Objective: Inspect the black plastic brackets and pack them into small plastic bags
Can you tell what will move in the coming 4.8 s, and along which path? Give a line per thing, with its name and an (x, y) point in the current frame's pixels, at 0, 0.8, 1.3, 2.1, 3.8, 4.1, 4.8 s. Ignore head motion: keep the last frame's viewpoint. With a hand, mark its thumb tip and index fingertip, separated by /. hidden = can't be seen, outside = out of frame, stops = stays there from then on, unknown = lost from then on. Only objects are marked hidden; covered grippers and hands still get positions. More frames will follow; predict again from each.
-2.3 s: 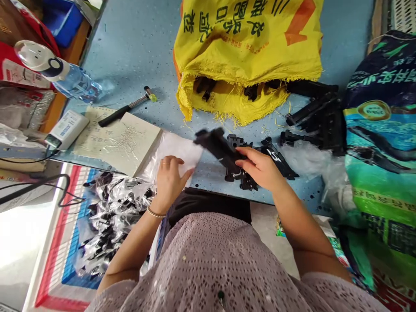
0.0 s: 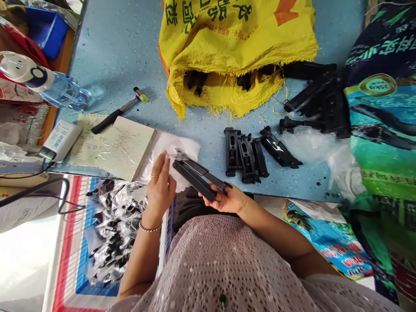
black plastic bracket: (198, 179) (125, 224) hidden hidden hidden hidden hidden
black plastic bracket: (231, 151) (231, 151) (218, 138) (190, 147) hidden hidden hidden
black plastic bracket: (246, 159) (246, 159) (246, 159) (246, 159) (246, 159) (221, 142) (174, 154)
small clear plastic bag: (178, 170) (135, 221) hidden hidden hidden hidden hidden
small clear plastic bag: hidden (173, 162) (173, 162) (179, 174) hidden hidden hidden
small clear plastic bag: hidden hidden hidden hidden (176, 159) (176, 159) (180, 173)
left hand: (174, 178)/(176, 161) (130, 221)/(132, 215) unknown
right hand: (210, 184)/(205, 188) (234, 154)/(216, 152) (230, 132)/(221, 130) (194, 162)/(188, 167) unknown

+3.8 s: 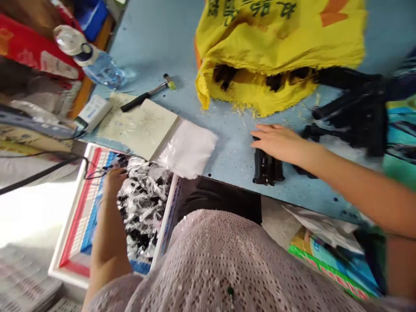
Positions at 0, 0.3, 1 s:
black plastic bracket: (261, 163) (241, 137) (195, 141)
small clear plastic bag: (190, 148) (190, 148) (192, 162)
left hand: (131, 169)/(132, 174) (158, 184)/(155, 185) (189, 153)/(190, 153)

